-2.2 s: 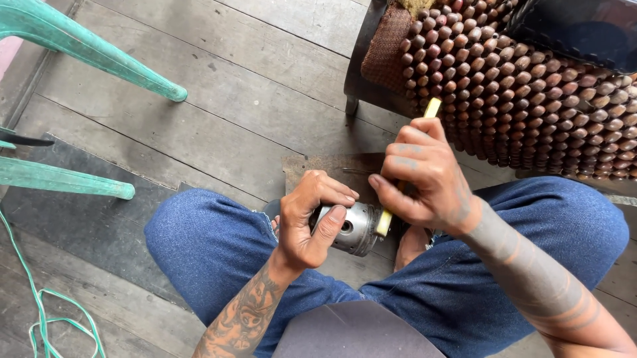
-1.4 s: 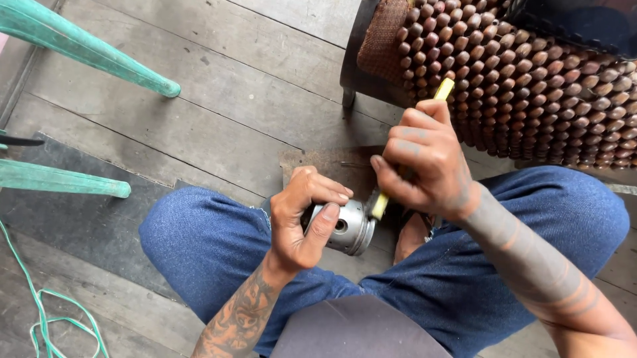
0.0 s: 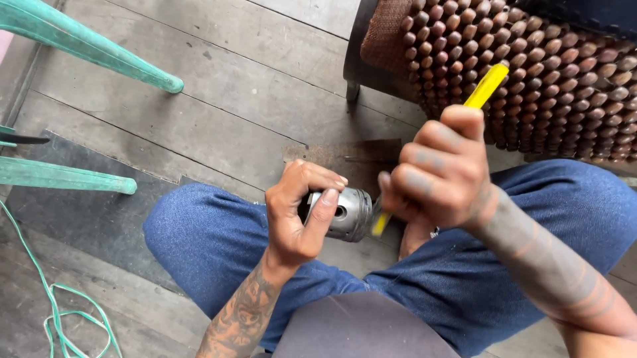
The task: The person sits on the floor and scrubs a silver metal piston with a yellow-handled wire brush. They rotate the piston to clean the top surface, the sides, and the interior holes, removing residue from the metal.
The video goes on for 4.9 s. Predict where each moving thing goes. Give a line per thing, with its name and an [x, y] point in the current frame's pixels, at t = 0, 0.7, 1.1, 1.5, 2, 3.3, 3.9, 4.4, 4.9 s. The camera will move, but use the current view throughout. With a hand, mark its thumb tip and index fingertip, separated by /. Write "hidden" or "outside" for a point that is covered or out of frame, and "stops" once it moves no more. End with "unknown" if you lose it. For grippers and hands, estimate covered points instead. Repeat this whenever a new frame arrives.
silver metal piston: [344, 214] [342, 212] [343, 212] [341, 214] [340, 215] [324, 197] [321, 198] [318, 201] [315, 197]
yellow-handled wire brush: [438, 151] [433, 147] [415, 164] [404, 176] [405, 172] [418, 184] [414, 190] [410, 193] [409, 194]
left hand: [333, 193]/[339, 194] [332, 190]/[338, 193] [334, 190]/[340, 193] [336, 191]/[341, 198] [333, 191]/[340, 197] [310, 175]/[317, 179] [306, 174]/[316, 177] [306, 175]/[316, 177] [302, 173]/[310, 175]
right hand: [383, 171]/[418, 189] [377, 166]/[412, 183] [368, 193]/[405, 203] [357, 210]/[389, 217] [362, 195]/[392, 209] [398, 194]/[357, 171] [386, 200]/[352, 180] [383, 208]/[350, 188] [384, 203]/[347, 185]

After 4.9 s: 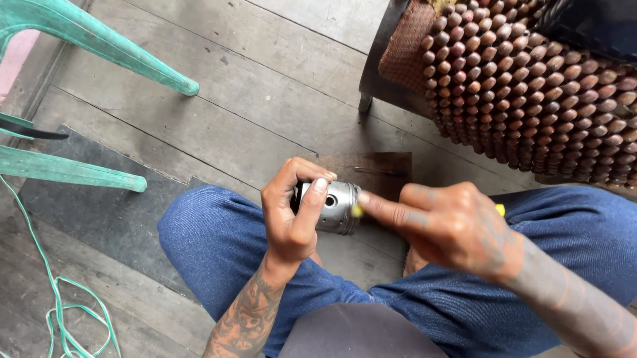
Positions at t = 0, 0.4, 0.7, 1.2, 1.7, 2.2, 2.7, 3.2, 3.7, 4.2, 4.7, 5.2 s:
silver metal piston: [332, 207] [337, 208] [335, 210] [337, 210] [340, 209] [338, 209] [332, 231] [313, 213] [364, 167] [412, 183] [375, 175] [381, 180]
yellow-handled wire brush: [426, 210] [431, 208] [427, 212] [428, 212] [428, 204] [425, 215] [423, 152] [400, 149] [381, 167] [423, 122] [446, 107] [445, 121]
left hand: [321, 182]/[328, 185] [325, 181]/[333, 186] [323, 184]/[333, 187] [326, 184]/[336, 187] [330, 182]/[338, 187] [326, 184]/[334, 187] [313, 210]/[329, 207] [290, 201]/[305, 192] [322, 162]/[340, 154] [407, 190]/[393, 131] [356, 165]/[374, 137] [353, 162]/[371, 127]
right hand: [400, 218]/[363, 196] [407, 216]/[369, 194] [401, 220]/[364, 198] [402, 221]/[366, 200] [402, 213]/[369, 189] [411, 234]/[362, 208] [398, 145]/[378, 124] [401, 155]/[401, 136] [395, 134]/[385, 133] [422, 106]/[407, 107] [450, 93]/[433, 87] [440, 129]/[423, 130]

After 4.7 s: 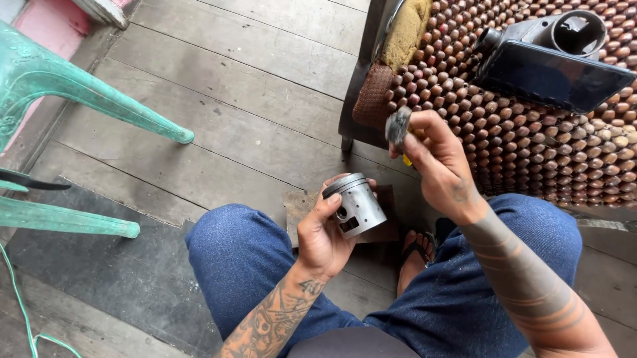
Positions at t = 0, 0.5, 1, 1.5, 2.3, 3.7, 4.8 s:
silver metal piston: [354, 205] [358, 209] [363, 206] [381, 213] [378, 217] [362, 205] [357, 206]
yellow-handled wire brush: [404, 145] [405, 157] [407, 162] [413, 170] [433, 176] [425, 174] [431, 169]
left hand: [337, 198]/[351, 173] [332, 195]/[347, 164] [344, 206]/[355, 173] [369, 220]/[376, 179] [384, 249]/[379, 189] [385, 235]/[354, 179] [380, 226]/[351, 177]
right hand: [405, 134]/[392, 130] [401, 163]/[389, 164] [397, 170]/[392, 167] [399, 184]/[393, 177] [409, 198]/[399, 181] [400, 201]/[385, 193] [402, 189]/[393, 184]

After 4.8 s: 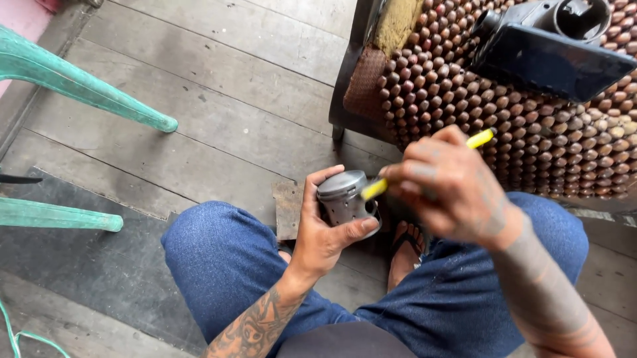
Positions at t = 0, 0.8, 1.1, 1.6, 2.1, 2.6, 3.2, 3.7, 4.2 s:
yellow-handled wire brush: [426, 164] [425, 162] [427, 155] [419, 168] [413, 174] [419, 161] [402, 182] [411, 167] [418, 157]
right hand: [395, 186]/[386, 179] [392, 181]/[382, 175] [395, 172]/[386, 164] [383, 188]/[377, 179] [380, 197]/[371, 187] [385, 180]/[379, 173] [375, 204]/[363, 195] [382, 188]/[374, 181] [384, 173]/[382, 167]

